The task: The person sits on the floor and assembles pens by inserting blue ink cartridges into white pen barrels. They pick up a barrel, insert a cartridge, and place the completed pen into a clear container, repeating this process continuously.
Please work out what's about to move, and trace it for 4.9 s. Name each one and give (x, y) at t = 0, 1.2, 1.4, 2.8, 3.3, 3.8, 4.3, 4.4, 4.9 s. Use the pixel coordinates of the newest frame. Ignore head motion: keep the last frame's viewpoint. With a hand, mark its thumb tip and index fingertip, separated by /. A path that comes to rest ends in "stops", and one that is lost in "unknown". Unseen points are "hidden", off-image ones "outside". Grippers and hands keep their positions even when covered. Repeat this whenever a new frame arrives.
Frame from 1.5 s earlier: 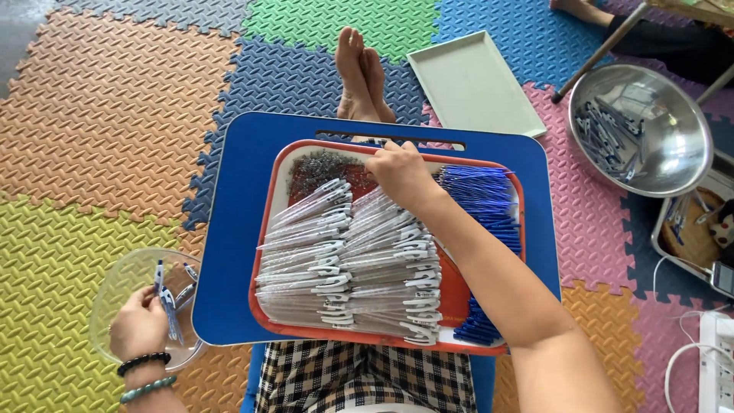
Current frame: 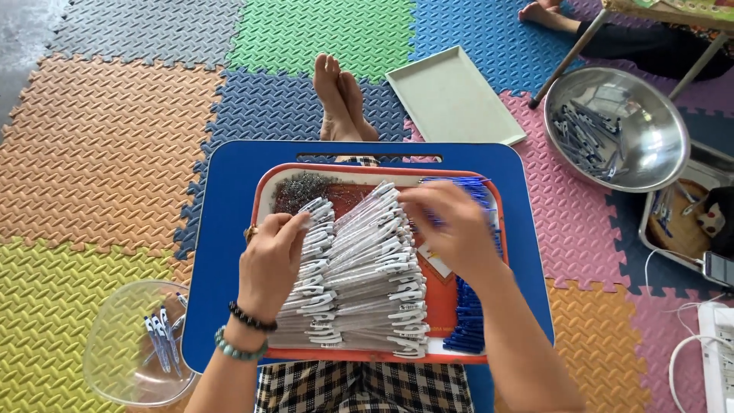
clear pen barrel with white clip: (296, 220) (393, 287) (393, 289) (370, 276) (374, 293) (365, 299) (374, 297) (379, 286) (371, 287)
blue pen plunger: hidden hidden hidden hidden hidden hidden (458, 233) (413, 249) (402, 263)
left hand: (309, 252)/(311, 236) (388, 311)/(392, 285) (388, 312)/(395, 286) (363, 299)/(368, 270) (366, 319)/(375, 289) (365, 316)/(363, 259) (374, 311)/(370, 253) (375, 311)/(383, 271) (368, 314)/(374, 277)
right hand: (409, 236)/(406, 224) (414, 293)/(413, 278) (411, 288)/(414, 277) (425, 253)/(421, 244) (406, 274)/(395, 271) (493, 220)/(487, 213) (463, 239)/(457, 227) (435, 253)/(430, 242) (426, 266)/(418, 257)

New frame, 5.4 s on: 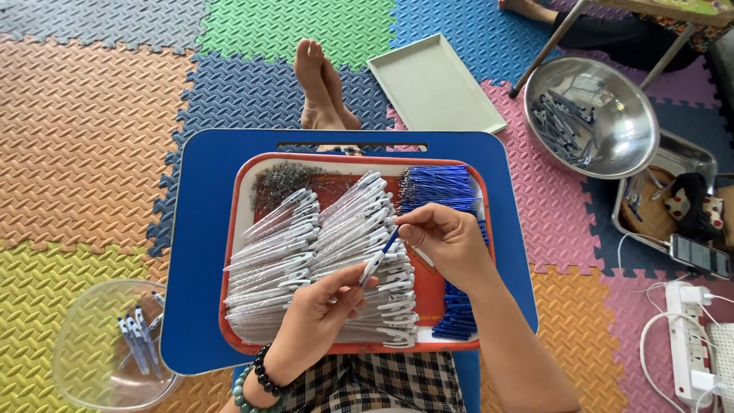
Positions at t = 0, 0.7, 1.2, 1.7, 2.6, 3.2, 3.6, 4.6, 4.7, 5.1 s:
clear pen barrel with white clip: (369, 271) (368, 264) (368, 263) (369, 265) (131, 263) hidden hidden hidden hidden hidden
clear pen barrel with white clip: hidden hidden hidden hidden hidden hidden (283, 209) (375, 244) (373, 246) (353, 244)
left hand: (360, 297)/(369, 266) (357, 294)/(369, 265) (357, 293)/(369, 267) (357, 295)/(369, 270) (130, 286)/(124, 269) (200, 231)/(200, 218) (271, 215)/(270, 207) (364, 280)/(371, 258) (363, 282)/(369, 259) (348, 281)/(352, 257)
right hand: (402, 235)/(400, 224) (393, 244)/(385, 238) (385, 243)/(386, 239) (381, 238)/(398, 254) (346, 179)/(355, 174) (364, 190)/(356, 179) (474, 173)/(476, 162) (395, 234)/(396, 222) (393, 242)/(390, 228) (459, 184)/(460, 178)

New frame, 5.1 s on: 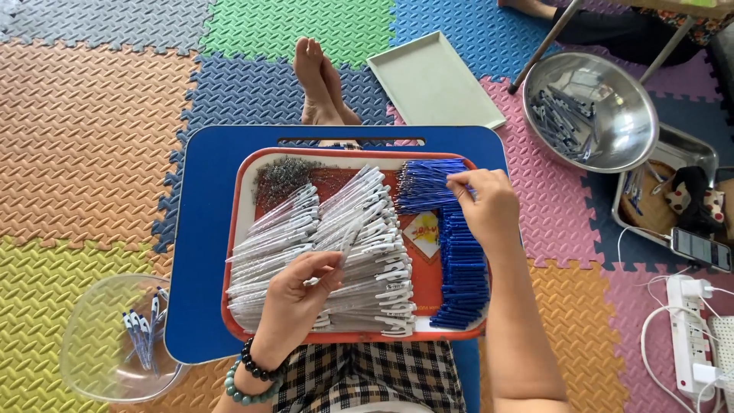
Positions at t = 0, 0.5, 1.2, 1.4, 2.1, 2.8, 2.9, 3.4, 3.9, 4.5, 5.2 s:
clear pen barrel with white clip: (345, 244) (340, 244) (361, 254) (369, 253) (359, 251) (377, 265) stops
thin blue ink cartridge: hidden hidden (411, 214) (389, 234) hidden hidden hidden hidden hidden hidden hidden
left hand: (340, 281)/(344, 257) (334, 280)/(335, 254) (343, 285)/(349, 262) (352, 288)/(359, 265) (353, 290)/(354, 263) (364, 297)/(370, 272) (361, 296)/(367, 272) (362, 300)/(368, 277) (363, 303)/(368, 276) (363, 306)/(369, 281) (363, 310)/(369, 286)
right hand: (451, 185)/(452, 179) (447, 193)/(446, 188) (410, 219)/(403, 214) (396, 235)/(388, 228) (465, 247)/(464, 237) (415, 253)/(412, 239) (417, 253)/(414, 239) (407, 241)/(418, 222) (409, 236)/(404, 226) (403, 248)/(400, 239) (396, 243)/(397, 245)

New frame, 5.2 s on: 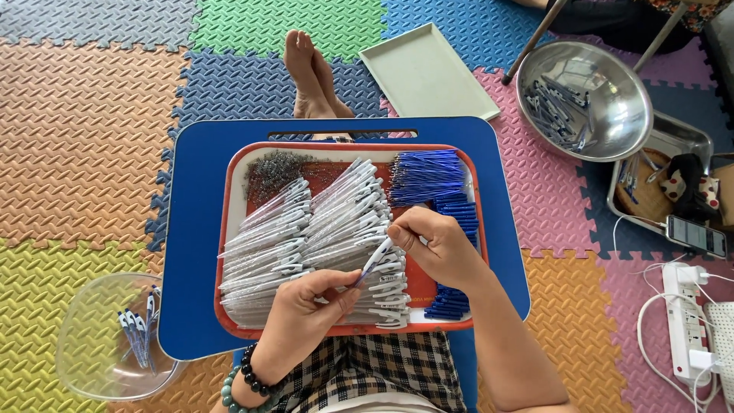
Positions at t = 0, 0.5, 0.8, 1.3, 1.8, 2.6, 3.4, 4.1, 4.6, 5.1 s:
clear pen barrel with white clip: (375, 259) (309, 247) (118, 282) (145, 318) stops
clear pen barrel with white clip: hidden hidden hidden hidden (270, 240) (351, 241) (337, 248) (348, 253) (355, 260) (351, 264)
left hand: (359, 302)/(363, 278) (290, 287)/(292, 264) (117, 314)/(111, 302) (218, 253)/(221, 242) (267, 246)/(271, 239) (343, 270)/(350, 244) (336, 271)/(340, 240) (339, 275)/(348, 248) (343, 283)/(355, 256) (344, 284)/(354, 246)
right hand: (390, 235)/(391, 237) (379, 222)/(373, 217) (342, 176)/(345, 173) (323, 203)/(318, 201) (322, 191)/(321, 186) (366, 227)/(373, 214) (430, 193)/(428, 184) (392, 228)/(389, 221) (390, 230)/(384, 225) (440, 211)/(437, 192)

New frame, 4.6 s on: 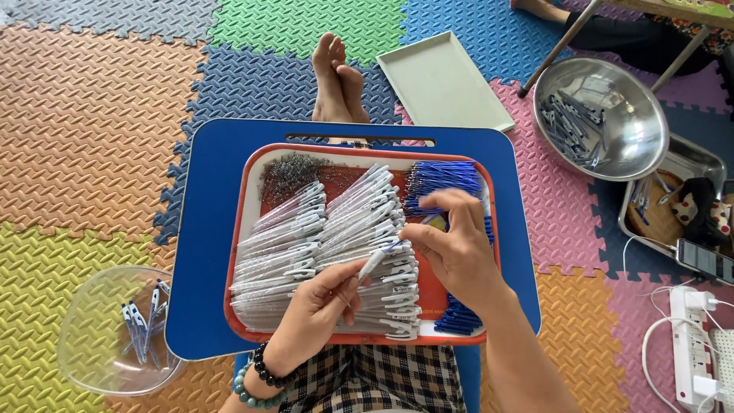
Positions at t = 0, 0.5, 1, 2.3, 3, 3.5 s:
clear pen barrel with white clip: (369, 266) (365, 270) (368, 281) (382, 274) (380, 272) (378, 264)
left hand: (355, 289)/(369, 262) (357, 291)/(369, 252) (365, 293)/(375, 253) (368, 298)/(381, 264) (366, 295)/(379, 261) (363, 292)/(375, 259)
right hand: (408, 238)/(402, 233) (460, 222)/(458, 203) (476, 254)/(475, 244) (411, 241)/(409, 224) (411, 237)/(407, 221) (396, 247)/(390, 237)

